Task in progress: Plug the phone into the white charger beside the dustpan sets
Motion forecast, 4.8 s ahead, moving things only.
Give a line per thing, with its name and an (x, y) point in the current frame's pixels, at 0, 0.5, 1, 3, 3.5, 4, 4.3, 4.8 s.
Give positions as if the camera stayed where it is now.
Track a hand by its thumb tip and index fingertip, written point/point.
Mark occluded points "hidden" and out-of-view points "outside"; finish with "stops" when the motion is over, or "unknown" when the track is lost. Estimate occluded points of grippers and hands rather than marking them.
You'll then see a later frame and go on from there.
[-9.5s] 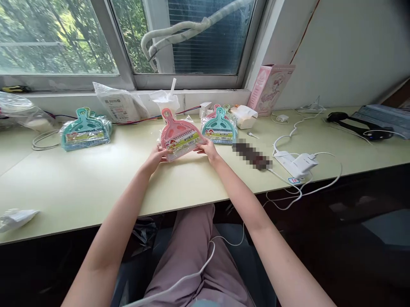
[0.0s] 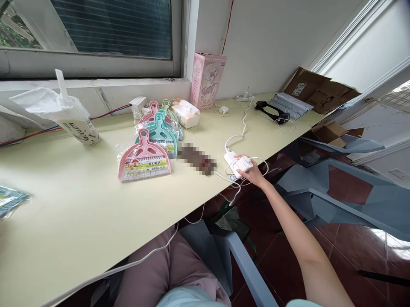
long white USB cable: (172, 236) (172, 236) (170, 242) (167, 239) (105, 263) outside hidden hidden
white phone charging cable: (237, 189) (237, 189) (237, 189) (237, 189) (250, 177) (264, 174) (265, 198) (230, 192)
right hand: (237, 169)/(235, 158) (239, 168)/(242, 163) (242, 163)/(248, 157) (261, 186)/(249, 181) (256, 168)/(252, 169) (277, 140)/(270, 138) (251, 156)/(241, 151) (255, 170)/(256, 155)

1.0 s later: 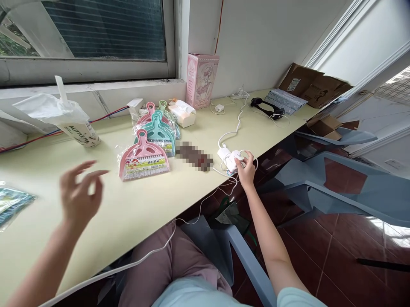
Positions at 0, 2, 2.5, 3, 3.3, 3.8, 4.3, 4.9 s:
long white USB cable: (172, 235) (168, 229) (112, 250) (6, 291) outside stops
white phone charging cable: (234, 185) (234, 185) (245, 171) (256, 166) (255, 186) (226, 185) (224, 201) (223, 222)
left hand: (118, 173)/(123, 169) (161, 242)/(154, 257) unknown
right hand: (237, 158)/(243, 152) (255, 178)/(244, 174) (250, 162)/(248, 163) (267, 134)/(261, 132) (242, 149)/(233, 145) (249, 163)/(249, 150) (227, 160)/(230, 152) (236, 170)/(233, 170)

